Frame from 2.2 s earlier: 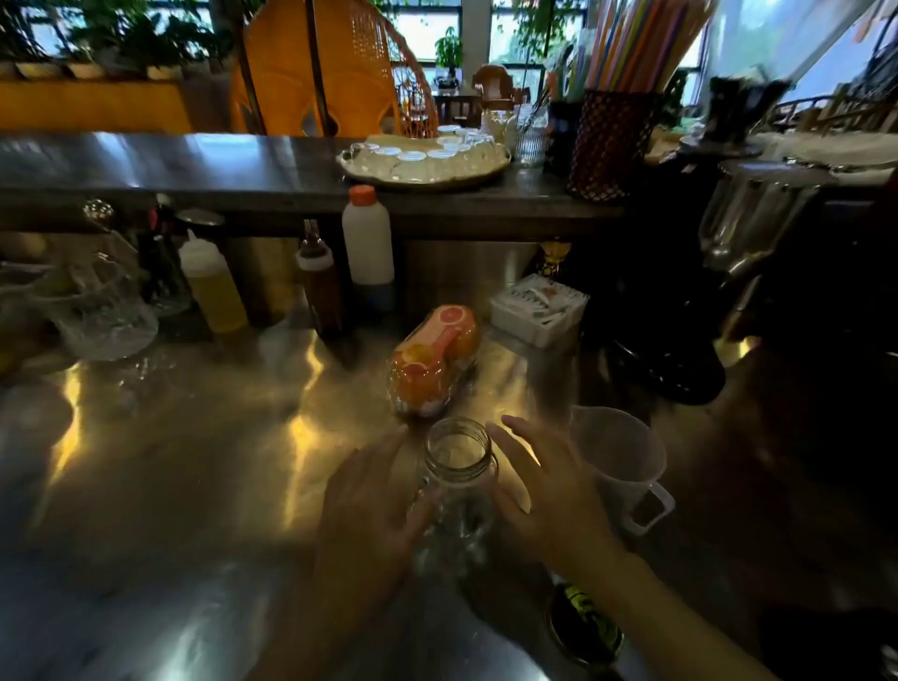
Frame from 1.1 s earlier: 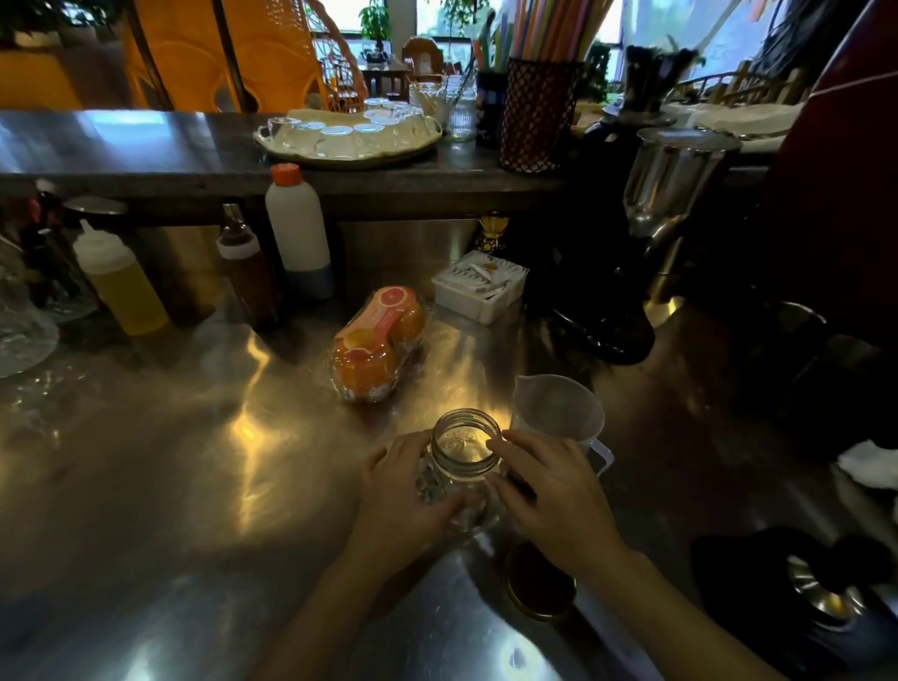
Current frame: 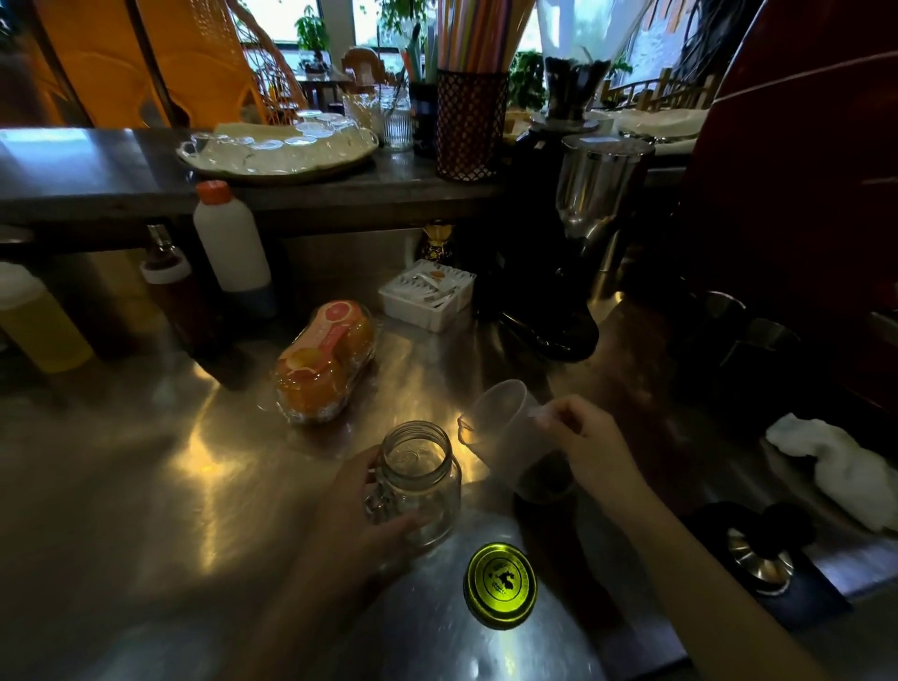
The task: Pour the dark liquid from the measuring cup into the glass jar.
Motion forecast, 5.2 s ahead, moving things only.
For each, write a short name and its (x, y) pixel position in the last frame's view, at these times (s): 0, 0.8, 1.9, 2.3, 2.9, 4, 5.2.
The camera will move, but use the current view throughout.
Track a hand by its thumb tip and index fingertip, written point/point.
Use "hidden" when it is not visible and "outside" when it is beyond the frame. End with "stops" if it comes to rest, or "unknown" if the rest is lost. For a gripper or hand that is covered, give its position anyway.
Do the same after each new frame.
clear plastic measuring cup: (516, 440) (483, 398) (412, 408) (400, 407) (393, 399) (386, 390) (379, 418)
right hand: (534, 418)/(535, 422) (490, 350)/(493, 347) (396, 403)/(412, 376) (390, 402)/(408, 377) (390, 416)/(402, 385) (391, 419)/(411, 394) (405, 457)/(429, 439)

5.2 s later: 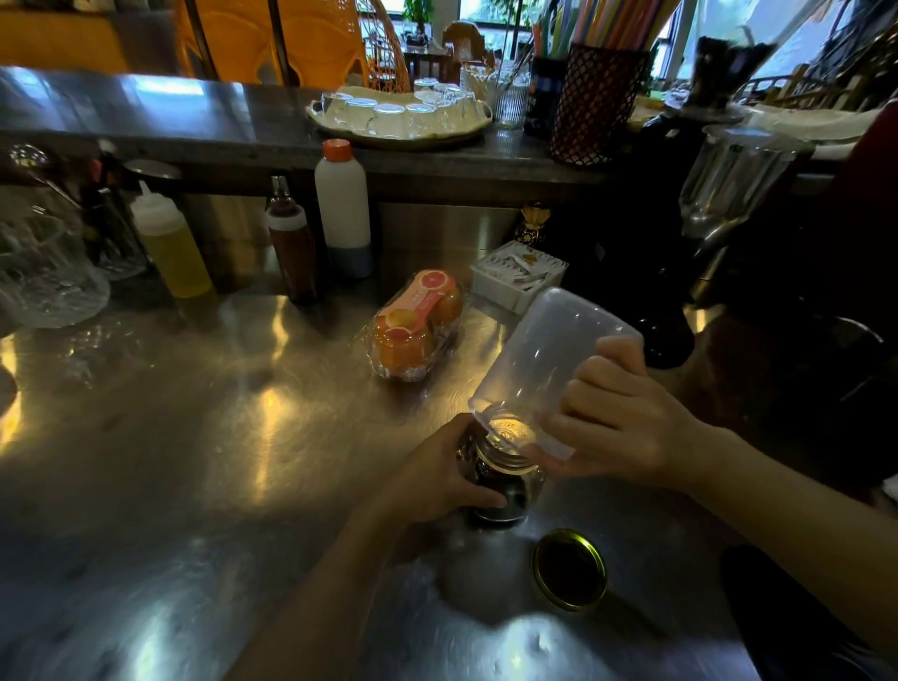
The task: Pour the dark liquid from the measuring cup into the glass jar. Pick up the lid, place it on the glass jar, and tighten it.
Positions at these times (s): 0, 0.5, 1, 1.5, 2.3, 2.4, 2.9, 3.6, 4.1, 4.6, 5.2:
clear plastic measuring cup: (550, 372) (583, 386) (620, 428) (618, 436) stops
gold metal jar lid: (570, 569) (570, 569) (570, 569) (570, 569) (566, 587) (568, 615) (555, 604) (512, 433) stops
right hand: (518, 422)/(545, 409) (613, 375)/(611, 364) (677, 411)/(662, 435) (683, 432)/(691, 426) (546, 567)/(542, 502) (544, 573)/(543, 489) (550, 642)/(531, 549) (500, 467)/(494, 397) (516, 467)/(471, 395) (519, 464)/(460, 410) (467, 456)/(485, 400)

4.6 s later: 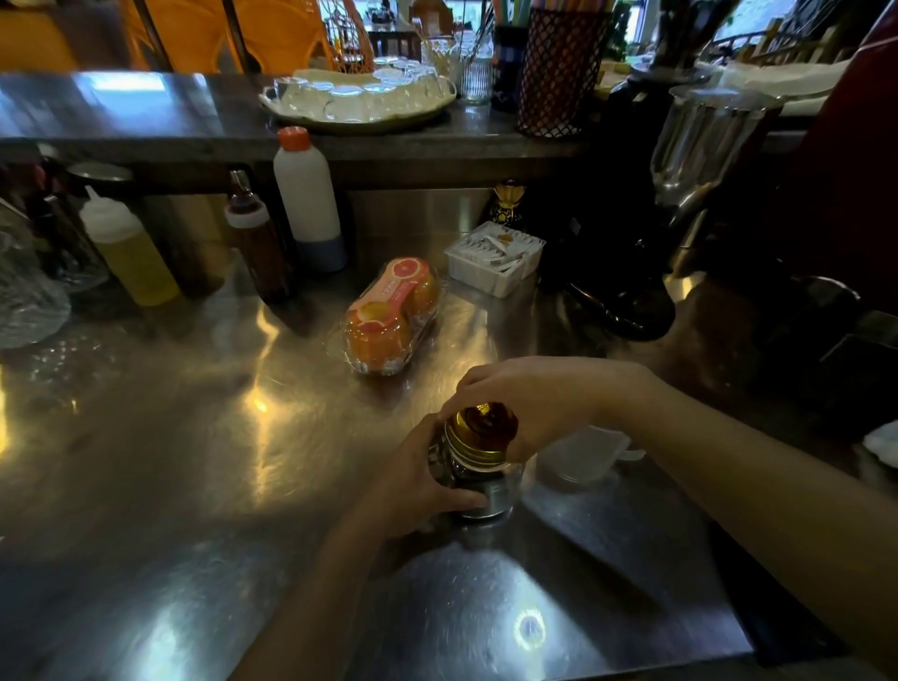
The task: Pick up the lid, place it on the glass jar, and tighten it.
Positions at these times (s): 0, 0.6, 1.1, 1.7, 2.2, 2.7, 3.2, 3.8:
glass mason jar: (477, 468) (481, 468) (476, 469) (479, 467) (476, 468) (470, 470) (461, 487) (464, 482)
gold metal jar lid: (481, 425) (483, 425) (476, 426) (482, 425) (481, 430) (478, 428) (468, 449) (467, 438)
left hand: (494, 502)/(471, 407) (490, 503)/(472, 416) (490, 500)/(468, 411) (489, 502)/(470, 415) (494, 504)/(475, 412) (505, 493)/(469, 431) (465, 532)/(470, 442) (493, 485)/(444, 447)
right hand: (498, 454)/(436, 404) (444, 451)/(462, 391) (462, 470)/(432, 396) (448, 452)/(458, 387) (471, 473)/(447, 406) (431, 433)/(466, 394) (436, 482)/(433, 429) (424, 447)/(456, 410)

